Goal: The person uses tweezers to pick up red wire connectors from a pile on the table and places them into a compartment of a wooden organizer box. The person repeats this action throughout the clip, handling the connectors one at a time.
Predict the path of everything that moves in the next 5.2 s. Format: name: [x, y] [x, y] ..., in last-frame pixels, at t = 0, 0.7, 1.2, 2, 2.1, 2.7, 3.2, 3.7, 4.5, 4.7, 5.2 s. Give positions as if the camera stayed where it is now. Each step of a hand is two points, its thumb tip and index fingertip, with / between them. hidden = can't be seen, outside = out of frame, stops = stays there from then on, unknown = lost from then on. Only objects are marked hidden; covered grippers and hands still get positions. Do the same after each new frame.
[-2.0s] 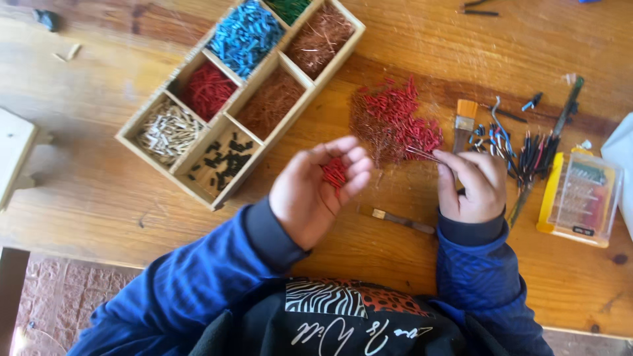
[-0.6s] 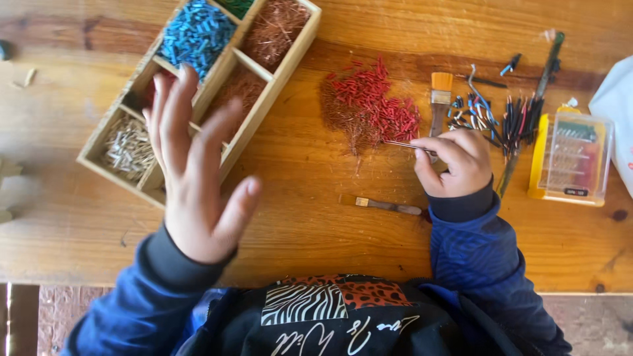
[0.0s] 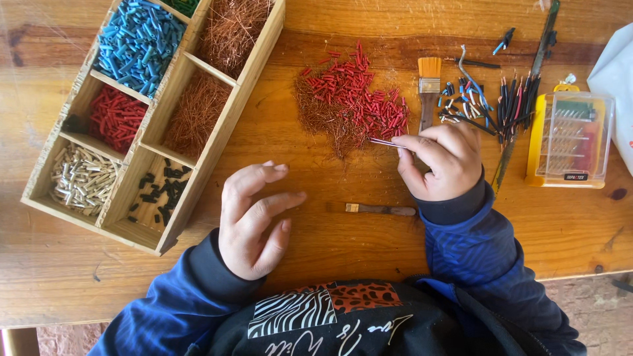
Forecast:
metal tweezers: [394, 143] [407, 150] [241, 179] [440, 93] [436, 97] [429, 107] [421, 120] [409, 123] [420, 153] [382, 162] [395, 76]
left hand: [283, 217]/[300, 197] [290, 213]/[311, 207] [251, 296]/[291, 279] [262, 216]/[293, 216] [269, 202]/[296, 204] [266, 153]/[289, 159] [259, 163]/[280, 164] [262, 163]/[283, 165] [265, 170]/[291, 166] [302, 166]/[335, 138] [294, 161]/[304, 128]
right hand: [402, 142]/[395, 138] [424, 157]/[412, 149] [254, 183]/[250, 171] [452, 96]/[454, 87] [449, 98]/[447, 92] [447, 108]/[441, 103] [431, 120]/[429, 115] [421, 122]/[418, 118] [430, 153]/[429, 147] [396, 167]/[393, 157] [401, 77]/[400, 68]

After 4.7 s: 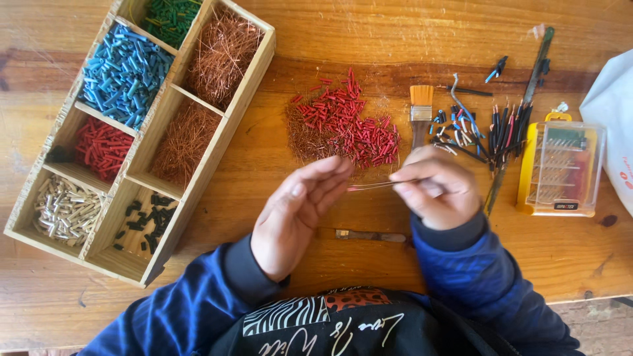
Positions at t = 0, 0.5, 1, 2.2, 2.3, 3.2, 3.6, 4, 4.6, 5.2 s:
metal tweezers: [384, 184] [397, 97] [385, 85] [376, 95] [377, 93] [340, 153] [373, 83] [368, 83] [398, 90] [385, 105]
left hand: [302, 189]/[336, 159] [294, 180]/[305, 147] [280, 175]/[303, 150] [290, 176]/[305, 152] [286, 173]/[305, 152] [272, 163]/[310, 141] [283, 168]/[313, 147] stops
right hand: [397, 190]/[394, 179] [404, 99]/[403, 90] [393, 91]/[389, 86] [384, 97]/[382, 91] [386, 96]/[383, 91] [355, 150]/[348, 141] [379, 86]/[377, 78] [376, 86]/[374, 80] [407, 94]/[405, 89] [400, 103]/[400, 97]

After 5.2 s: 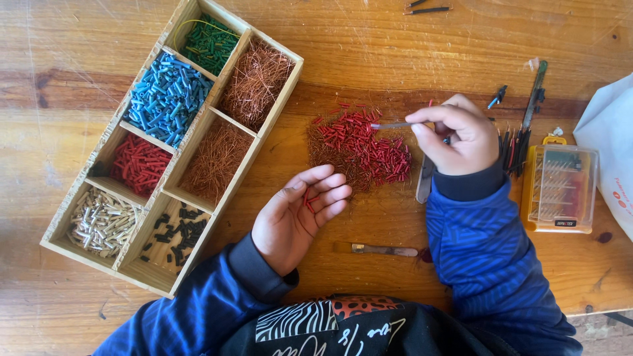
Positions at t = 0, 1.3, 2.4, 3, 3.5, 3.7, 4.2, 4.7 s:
metal tweezers: [398, 126] [390, 120] [385, 109] [405, 162] [379, 114] [376, 108] [370, 112] [366, 169]
right hand: [412, 124]/[412, 119] [393, 122]/[394, 117] [394, 112]/[391, 107] [422, 154]/[414, 148] [394, 117]/[391, 109] [384, 108]/[382, 103] [394, 107]/[384, 104] [385, 158]/[374, 154]

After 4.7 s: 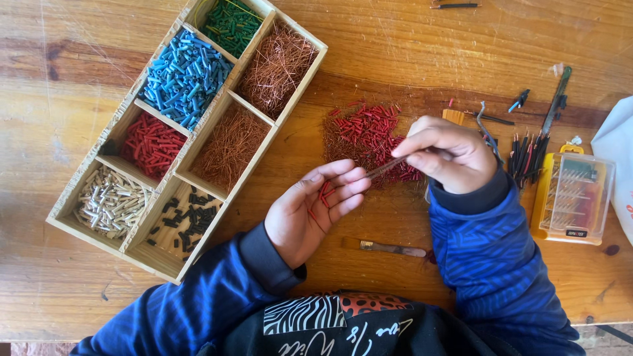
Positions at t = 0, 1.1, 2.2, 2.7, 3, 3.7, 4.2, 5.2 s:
metal tweezers: [386, 166] [413, 138] [387, 104] [383, 106] [398, 123] [360, 176] [358, 157] [311, 196]
small bunch of red wire connectors: [322, 195] [324, 196] [325, 198] [325, 198] [324, 198] [325, 195] [318, 197] [289, 214]
left hand: [321, 177]/[352, 161] [318, 173]/[354, 163] [320, 175]/[355, 163] [320, 175]/[355, 164] [319, 175]/[353, 164] [319, 175]/[353, 162] [315, 175]/[347, 164] [279, 192]/[311, 176]
right hand: [407, 156]/[395, 151] [430, 130]/[418, 129] [399, 101]/[392, 98] [396, 104]/[392, 101] [422, 119]/[408, 115] [381, 165]/[369, 164] [380, 144]/[369, 143] [329, 182]/[318, 183]

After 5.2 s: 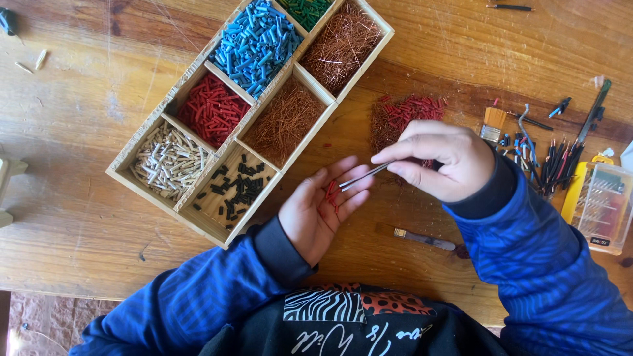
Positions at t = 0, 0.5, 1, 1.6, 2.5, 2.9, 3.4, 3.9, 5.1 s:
metal tweezers: [368, 174] [350, 137] [356, 147] [361, 166] [416, 92] [428, 118] [389, 155] [412, 92] [516, 123]
small bunch of red wire connectors: [331, 194] [329, 199] [333, 207] [330, 203] [335, 202] [334, 200] [336, 197] [336, 201] [349, 189]
left hand: [325, 171]/[356, 159] [327, 176]/[357, 163] [335, 184]/[363, 173] [327, 179]/[357, 167] [333, 181]/[364, 174] [332, 180]/[362, 173] [335, 175]/[366, 165] [336, 180]/[366, 171] [357, 163]/[373, 149]
right hand: [388, 162]/[377, 162] [360, 131]/[357, 132] [363, 149]/[360, 143] [380, 160]/[371, 161] [427, 84]/[425, 83] [449, 101]/[445, 97] [409, 145]/[402, 138] [423, 84]/[422, 82] [533, 133]/[532, 112]

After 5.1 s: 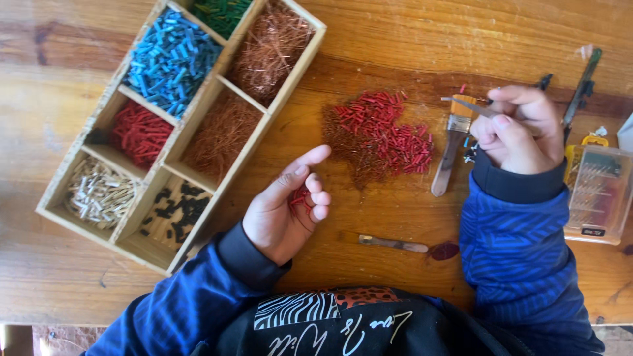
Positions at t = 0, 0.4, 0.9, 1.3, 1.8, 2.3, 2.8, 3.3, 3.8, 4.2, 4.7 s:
metal tweezers: [480, 110] [485, 145] [463, 182] [452, 178] [442, 201] [457, 192] [444, 185] [408, 217] [435, 175] [434, 176] [446, 175]
small bunch of red wire connectors: [301, 198] [315, 199] [319, 209] [321, 210] [331, 216] stops
left hand: [304, 171]/[325, 152] [309, 180]/[335, 161] [316, 189]/[346, 172] [316, 187]/[349, 174] [331, 194]/[364, 182] [331, 194]/[364, 190] [333, 195]/[365, 191] [335, 195]/[370, 187] [329, 195]/[363, 188] stops
right hand: [498, 119]/[497, 95] [496, 143]/[471, 137] [458, 179]/[464, 173] [447, 179]/[451, 173] [458, 226]/[449, 217] [453, 191]/[460, 186] [440, 183]/[442, 178] [425, 225]/[417, 216] [450, 175]/[444, 171] [450, 172]/[444, 172] [461, 173]/[454, 171]

